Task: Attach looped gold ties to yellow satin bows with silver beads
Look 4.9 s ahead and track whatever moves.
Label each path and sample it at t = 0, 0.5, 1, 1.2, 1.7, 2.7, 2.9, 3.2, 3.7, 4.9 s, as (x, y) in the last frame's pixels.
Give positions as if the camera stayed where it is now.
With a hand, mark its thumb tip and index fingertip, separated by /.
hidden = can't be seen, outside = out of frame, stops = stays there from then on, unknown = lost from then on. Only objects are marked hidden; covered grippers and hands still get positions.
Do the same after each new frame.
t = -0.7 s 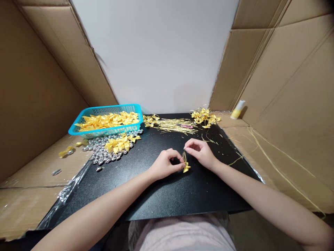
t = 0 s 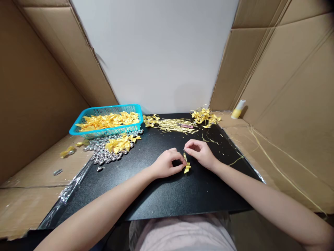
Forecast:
yellow satin bow with gold tie and silver bead: (187, 167) (188, 167) (190, 167) (190, 167) (191, 167) (192, 167) (192, 167) (192, 168) (193, 168) (195, 170)
left hand: (184, 165)/(186, 168) (183, 166)/(186, 169) (185, 166)/(188, 169) (183, 166)/(188, 170) (187, 163)/(186, 162) (188, 161)/(188, 163) (188, 161)/(187, 164) (188, 162)/(185, 165) (190, 163)/(187, 166) (192, 166)/(188, 169)
right hand: (185, 150)/(186, 151) (184, 147)/(187, 148) (185, 143)/(189, 145) (184, 144)/(188, 146) (185, 145)/(189, 147) (185, 146)/(188, 147) (185, 146)/(189, 147) (185, 146)/(189, 147) (187, 144)/(190, 145) (190, 139)/(191, 141)

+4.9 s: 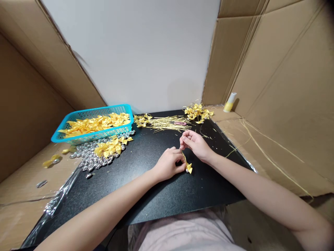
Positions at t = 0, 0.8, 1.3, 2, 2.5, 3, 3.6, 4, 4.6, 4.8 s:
yellow satin bow with gold tie and silver bead: (189, 167) (191, 172) (192, 173) (192, 171) (191, 165) (196, 166) (198, 168) (194, 166) stops
left hand: (186, 164)/(183, 167) (188, 167)/(186, 171) (189, 168)/(187, 172) (188, 167)/(186, 169) (186, 161)/(187, 162) (194, 160)/(194, 159) (193, 162)/(197, 159) (190, 164)/(196, 165) (190, 162)/(194, 162) (189, 162)/(194, 162)
right hand: (181, 137)/(183, 139) (180, 137)/(184, 138) (181, 137)/(183, 139) (182, 136)/(184, 138) (194, 146)/(196, 148) (201, 151)/(202, 154) (194, 139)/(196, 142) (189, 136)/(192, 137) stops

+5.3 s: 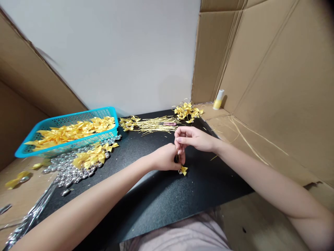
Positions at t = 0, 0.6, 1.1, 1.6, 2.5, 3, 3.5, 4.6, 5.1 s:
yellow satin bow with gold tie and silver bead: (183, 169) (184, 170) (185, 170) (184, 166) (184, 177) (188, 180) (180, 171) stops
left hand: (179, 166)/(183, 166) (180, 168)/(182, 168) (181, 168)/(183, 168) (171, 159)/(171, 157) (185, 176)/(182, 172) (186, 183)/(185, 181) (184, 173)/(181, 179) (182, 175)/(182, 182) (181, 171)/(180, 181)
right hand: (174, 140)/(178, 141) (174, 137)/(179, 139) (174, 137)/(179, 139) (201, 158)/(204, 162) (187, 174)/(189, 174) (190, 179)/(190, 183) (189, 169)/(184, 171) (184, 169)/(184, 173) (185, 171)/(182, 174)

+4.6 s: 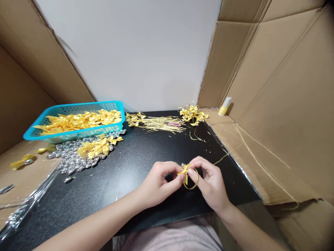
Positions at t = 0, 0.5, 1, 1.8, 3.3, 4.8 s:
yellow satin bow with gold tie and silver bead: (186, 172) (184, 170) (182, 170) (180, 168) (172, 173) (175, 170)
pink thread snips: (174, 124) (174, 124) (174, 124) (174, 124) (182, 116) (195, 172)
left hand: (187, 175)/(186, 182) (186, 171)/(183, 181) (183, 173)/(180, 182) (181, 170)/(177, 179) (171, 176)/(174, 172) (175, 174)/(177, 168)
right hand: (189, 169)/(189, 174) (190, 172)/(187, 174) (187, 169)/(187, 174) (188, 167)/(187, 169) (184, 117)/(183, 118) (192, 174)/(195, 179)

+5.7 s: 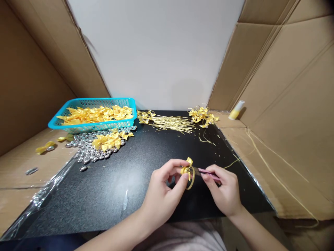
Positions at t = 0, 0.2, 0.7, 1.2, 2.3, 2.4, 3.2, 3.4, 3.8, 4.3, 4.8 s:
yellow satin bow with gold tie and silver bead: (188, 169) (188, 169) (187, 167) (167, 143) (172, 158) (172, 157) (174, 156) (173, 156) (173, 157) (172, 160) (176, 161)
pink thread snips: (207, 173) (208, 173) (206, 172) (198, 156) (211, 157) stops
left hand: (190, 174)/(190, 168) (191, 174)/(191, 168) (188, 170)/(188, 165) (165, 144)/(166, 142) (172, 159)/(170, 158) (173, 157)/(169, 158) (170, 160)/(170, 162) (169, 161)/(169, 164) (169, 162)/(167, 168) (169, 162)/(167, 167) (173, 160)/(167, 170)
right hand: (202, 174)/(203, 178) (202, 174)/(202, 179) (200, 171)/(203, 178) (199, 159)/(203, 158) (175, 151)/(179, 159) (175, 151)/(179, 162) (179, 154)/(179, 157) (178, 154)/(178, 158) (178, 153)/(180, 159) (177, 157)/(179, 161) (179, 154)/(183, 167)

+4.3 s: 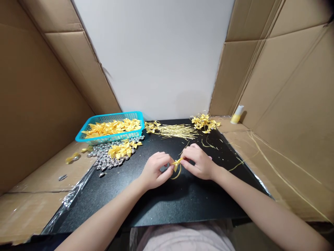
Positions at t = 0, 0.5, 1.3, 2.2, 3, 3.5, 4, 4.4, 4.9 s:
left hand: (174, 165)/(173, 170) (177, 163)/(173, 173) (177, 161)/(175, 169) (176, 164)/(175, 171) (175, 163)/(174, 166) (176, 163)/(175, 171) (175, 157)/(177, 168) (176, 160)/(176, 169) (177, 159)/(177, 163)

